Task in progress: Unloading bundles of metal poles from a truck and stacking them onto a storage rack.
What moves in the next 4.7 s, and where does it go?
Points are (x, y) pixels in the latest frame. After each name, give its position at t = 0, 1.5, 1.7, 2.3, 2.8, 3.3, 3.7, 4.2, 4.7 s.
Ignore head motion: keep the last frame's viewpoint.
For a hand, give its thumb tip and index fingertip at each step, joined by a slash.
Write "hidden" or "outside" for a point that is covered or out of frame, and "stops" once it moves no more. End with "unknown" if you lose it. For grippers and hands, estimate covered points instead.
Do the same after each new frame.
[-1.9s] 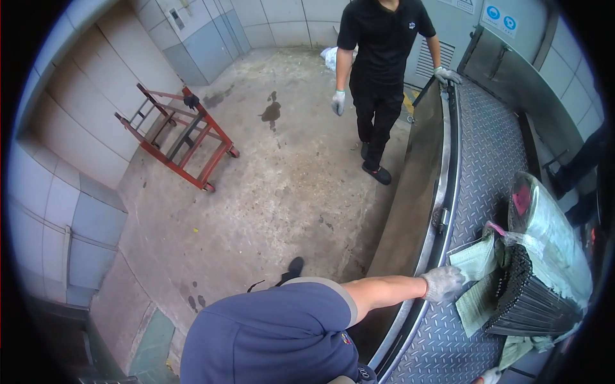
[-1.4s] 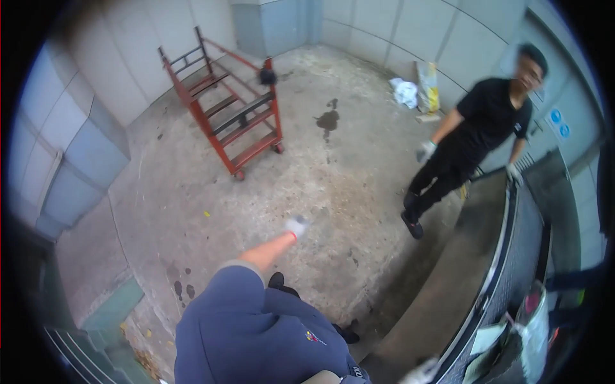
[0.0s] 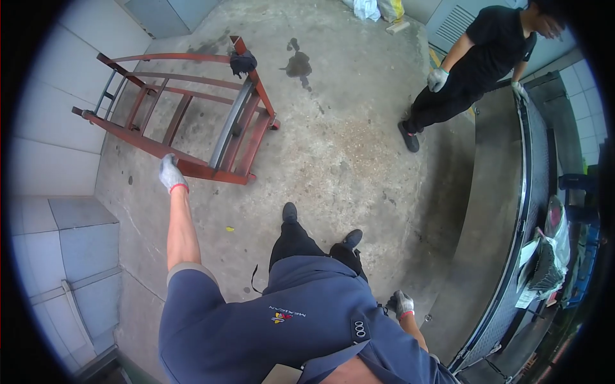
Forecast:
red metal rack on wheels: (183, 113) (293, 138) (220, 131) stops
left hand: (168, 155)/(172, 152) (355, 159)/(345, 157) (461, 202)/(458, 192) (520, 266)/(525, 261) (517, 267)/(521, 262) (518, 266)/(520, 262) (520, 265)/(521, 261) (506, 299)/(499, 299) (503, 296)/(499, 296)
right hand: (397, 291)/(394, 293) (518, 301)/(515, 296) (533, 281)/(528, 275) (524, 296)/(521, 293) (526, 293)/(525, 292) (527, 292)/(525, 293) (522, 292)/(519, 294) (502, 287)/(499, 287) (501, 284)/(497, 278)

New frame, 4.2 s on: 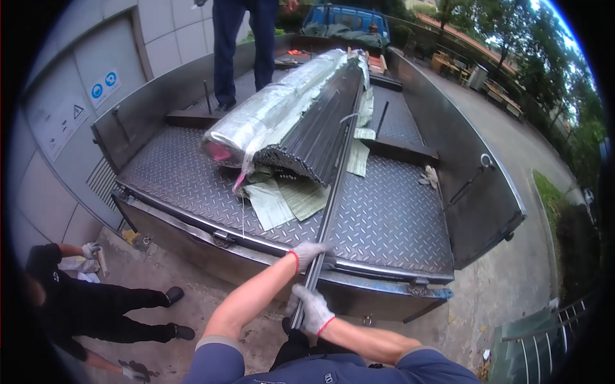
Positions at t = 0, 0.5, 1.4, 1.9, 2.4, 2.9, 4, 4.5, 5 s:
small bundle of long metal poles: (338, 182) (343, 182) (278, 339) (289, 359) outside outside (236, 377) (235, 374) (242, 383)
left hand: (331, 243)/(332, 253) (328, 245)/(328, 252) outside outside outside outside outside outside outside
right hand: (294, 288)/(295, 292) (291, 286)/(285, 288) (297, 322)/(268, 306) (322, 323)/(304, 314) (281, 364)/(273, 354) outside (258, 353)/(253, 341) (261, 351)/(253, 341) (262, 362)/(255, 352)

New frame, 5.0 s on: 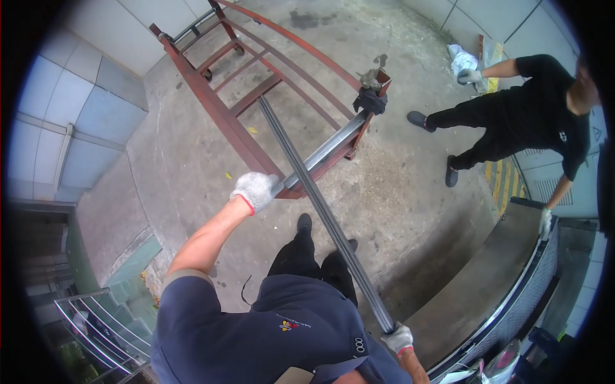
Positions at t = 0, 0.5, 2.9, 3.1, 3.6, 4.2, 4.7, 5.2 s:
red metal rack on wheels: (269, 94) (254, 96) (245, 104) stops
small bundle of long metal poles: (361, 278) (359, 256) (326, 260) (331, 268) (324, 243) (282, 167) (259, 120) (259, 111)
left hand: (278, 188)/(272, 187) (286, 192)/(280, 197) (310, 232)/(314, 233) (322, 229)/(326, 234) (310, 190)/(310, 200) (271, 121)/(276, 129) (244, 74)/(246, 79) (260, 95)/(264, 100)
right hand: (381, 335)/(390, 329) (374, 309)/(383, 303) (341, 302)/(349, 297) (350, 315)/(358, 307) (381, 352)/(388, 345) (363, 323)/(368, 317) (335, 256)/(342, 255) (301, 203)/(312, 205)

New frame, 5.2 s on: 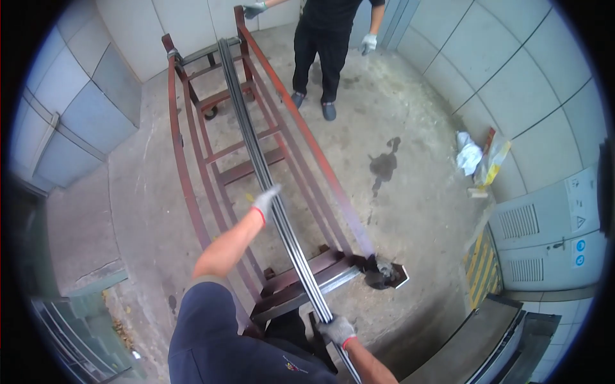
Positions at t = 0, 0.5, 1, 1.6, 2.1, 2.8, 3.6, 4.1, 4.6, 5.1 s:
small bundle of long metal poles: (279, 213) (305, 230) (303, 205) (344, 261) (359, 292) (379, 332) outside outside stops
left hand: (280, 187)/(282, 193) (287, 201)/(289, 206) (293, 194)/(286, 199) (298, 218)/(302, 225) (295, 209)/(301, 218) (304, 209)/(299, 206) (397, 350)/(393, 349) outside outside outside
right hand: (318, 324)/(325, 322) (345, 363)/(349, 356) (326, 310)/(334, 302) (354, 355)/(369, 345) (363, 366)/(366, 364) (373, 355)/(387, 351) outside outside outside outside

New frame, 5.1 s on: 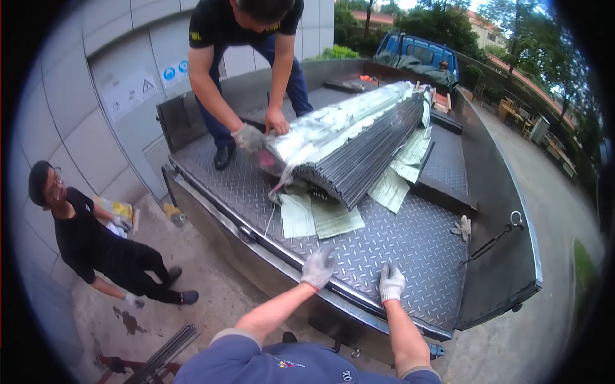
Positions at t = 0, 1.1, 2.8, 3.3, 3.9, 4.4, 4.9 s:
small bundle of long metal poles: hidden hidden (391, 167) (398, 164) (381, 186) (380, 184) (402, 179)
left hand: (334, 260)/(333, 249) (340, 259)/(340, 253) (333, 259)/(335, 255) (334, 262)/(335, 256) (324, 236)/(324, 235) (354, 229)/(356, 243) (372, 231)/(371, 241)
right hand: (385, 266)/(388, 266) (386, 255)/(386, 257) (363, 196)/(361, 199) (366, 203)/(366, 206) (352, 225)/(349, 229) (355, 209)/(352, 214) (372, 210)/(370, 217)

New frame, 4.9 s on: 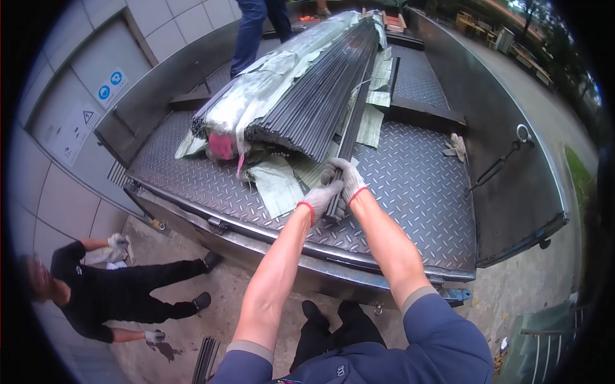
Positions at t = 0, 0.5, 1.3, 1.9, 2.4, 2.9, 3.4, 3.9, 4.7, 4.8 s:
small bundle of long metal poles: (357, 110) (338, 130) (329, 160) (272, 273) (272, 311) (298, 267) (250, 336) outside outside outside
left hand: (340, 182)/(343, 193) (301, 263)/(305, 275) (301, 288)/(307, 297) outside outside outside outside outside outside outside
right hand: (333, 156)/(334, 165) (294, 233)/(288, 243) (302, 221)/(304, 229) (276, 363)/(271, 350) (291, 276)/(270, 276) (307, 272)/(293, 268) (291, 291)/(273, 286) outside/(237, 376) (249, 376)/(240, 369) outside/(238, 377)

